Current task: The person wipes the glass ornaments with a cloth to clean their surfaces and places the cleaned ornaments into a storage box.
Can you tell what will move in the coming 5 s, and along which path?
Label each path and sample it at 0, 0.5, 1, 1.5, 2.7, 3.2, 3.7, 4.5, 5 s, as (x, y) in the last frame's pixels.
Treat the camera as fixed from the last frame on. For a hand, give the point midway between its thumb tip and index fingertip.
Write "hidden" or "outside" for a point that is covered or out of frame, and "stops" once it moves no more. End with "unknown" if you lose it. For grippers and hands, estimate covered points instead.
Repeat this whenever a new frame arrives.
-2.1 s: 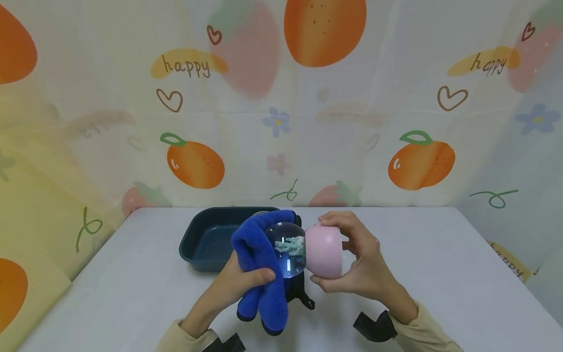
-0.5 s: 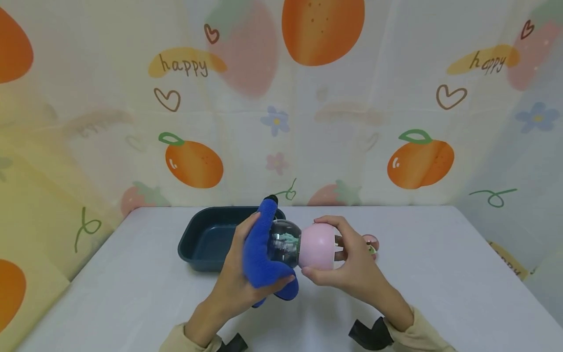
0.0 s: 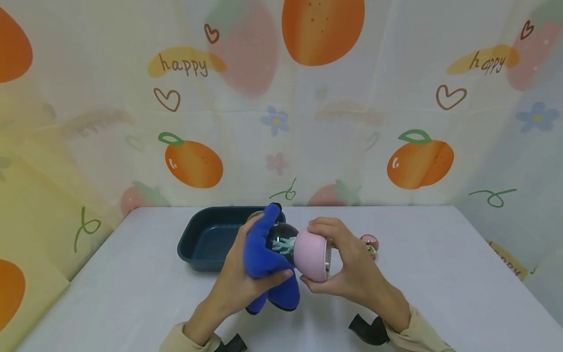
blue cloth with black trim: (266, 259) (266, 262) (270, 276) (268, 292) (268, 282) (257, 276) (257, 272) (258, 259) (259, 258)
large snow globe with pale pink base: (298, 251) (301, 254) (303, 270) (306, 285) (308, 273) (306, 267) (304, 255) (302, 250) (302, 249)
left hand: (273, 242) (270, 239) (284, 258) (283, 263) (284, 260) (268, 259) (269, 246) (267, 242) (267, 241)
right hand: (301, 255) (303, 257) (297, 273) (298, 285) (308, 269) (312, 264) (312, 254) (306, 247) (306, 242)

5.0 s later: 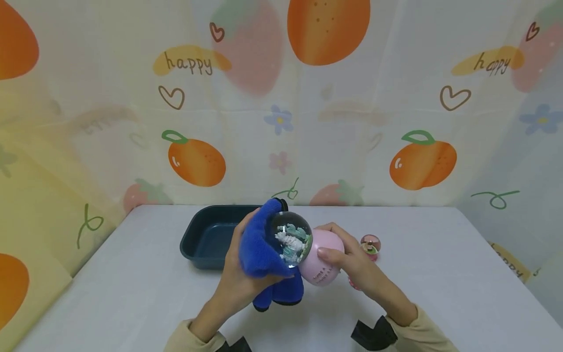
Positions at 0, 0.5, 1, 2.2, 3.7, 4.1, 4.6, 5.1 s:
blue cloth with black trim: (262, 256) (280, 261) (287, 266) (276, 273) (275, 284) stops
large snow globe with pale pink base: (305, 248) (313, 254) (320, 265) (313, 249) (314, 268) (316, 268) stops
left hand: (270, 240) (283, 249) (290, 256) (287, 249) (290, 261) (286, 256) (288, 265) (285, 259)
right hand: (309, 241) (300, 253) (301, 257) (314, 235) (301, 259) (304, 260) (311, 260) (311, 260)

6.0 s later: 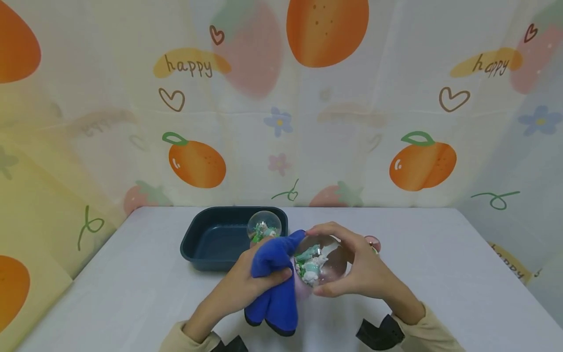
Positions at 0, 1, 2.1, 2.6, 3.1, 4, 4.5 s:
large snow globe with pale pink base: (315, 266) (312, 254) (318, 256) (316, 267) (316, 269) (320, 263) (315, 257)
left hand: (285, 254) (284, 259) (291, 265) (287, 257) (289, 268) (284, 265) (288, 262)
right hand: (306, 260) (309, 237) (305, 246) (307, 256) (309, 257) (316, 249) (311, 239)

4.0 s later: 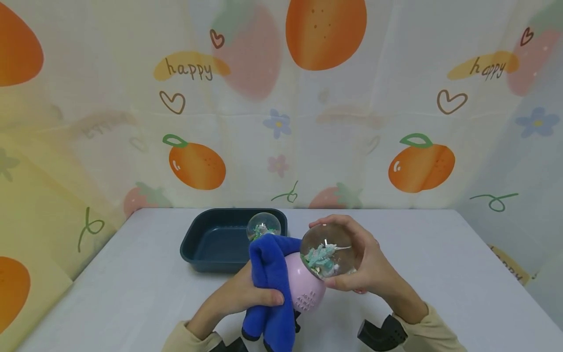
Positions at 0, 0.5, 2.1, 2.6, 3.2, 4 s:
large snow globe with pale pink base: (318, 264) (314, 258) (317, 274) (313, 262) (316, 262) (312, 277)
right hand: (315, 250) (310, 240) (313, 261) (304, 246) (303, 252) (303, 270)

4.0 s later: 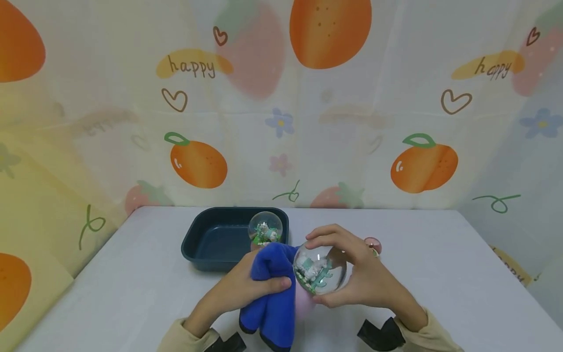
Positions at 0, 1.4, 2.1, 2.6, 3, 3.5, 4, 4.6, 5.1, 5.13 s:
blue cloth with black trim: (273, 291) (268, 277) (271, 274) (272, 274) (267, 271) (276, 274) (271, 271) (246, 249) (207, 233) (206, 233)
large snow globe with pale pink base: (315, 277) (312, 260) (315, 252) (315, 255) (316, 257) (313, 254) (317, 253) (317, 248) (299, 257) (297, 257)
left hand: (286, 264) (277, 246) (277, 245) (276, 241) (266, 245) (279, 244) (276, 241) (242, 223) (199, 207) (198, 207)
right hand: (305, 270) (314, 238) (318, 231) (315, 235) (317, 234) (317, 232) (321, 230) (319, 231) (298, 244) (297, 244)

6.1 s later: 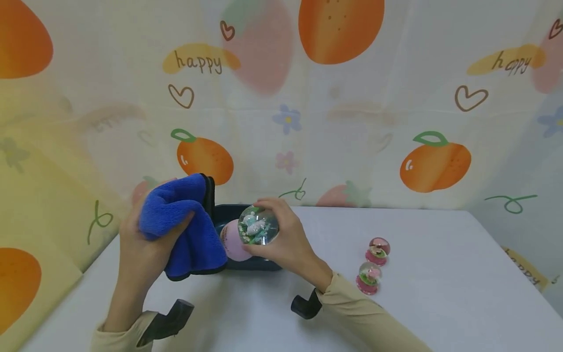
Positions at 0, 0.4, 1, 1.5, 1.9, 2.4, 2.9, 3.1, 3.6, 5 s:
blue cloth with black trim: (186, 225) (184, 225) (179, 225) (175, 225) (170, 223) (171, 223) (175, 223) (175, 225) (174, 225) (215, 241)
large snow globe with pale pink base: (250, 232) (238, 230) (227, 234) (221, 238) (221, 236) (219, 234) (219, 231) (218, 231) (219, 230) hidden
left hand: (178, 197) (176, 197) (174, 195) (167, 196) (161, 197) (163, 196) (170, 197) (170, 196) (169, 197) (214, 212)
right hand: (245, 226) (231, 226) (214, 233) (209, 235) (213, 233) (209, 228) (212, 224) (213, 222) (219, 227) (333, 272)

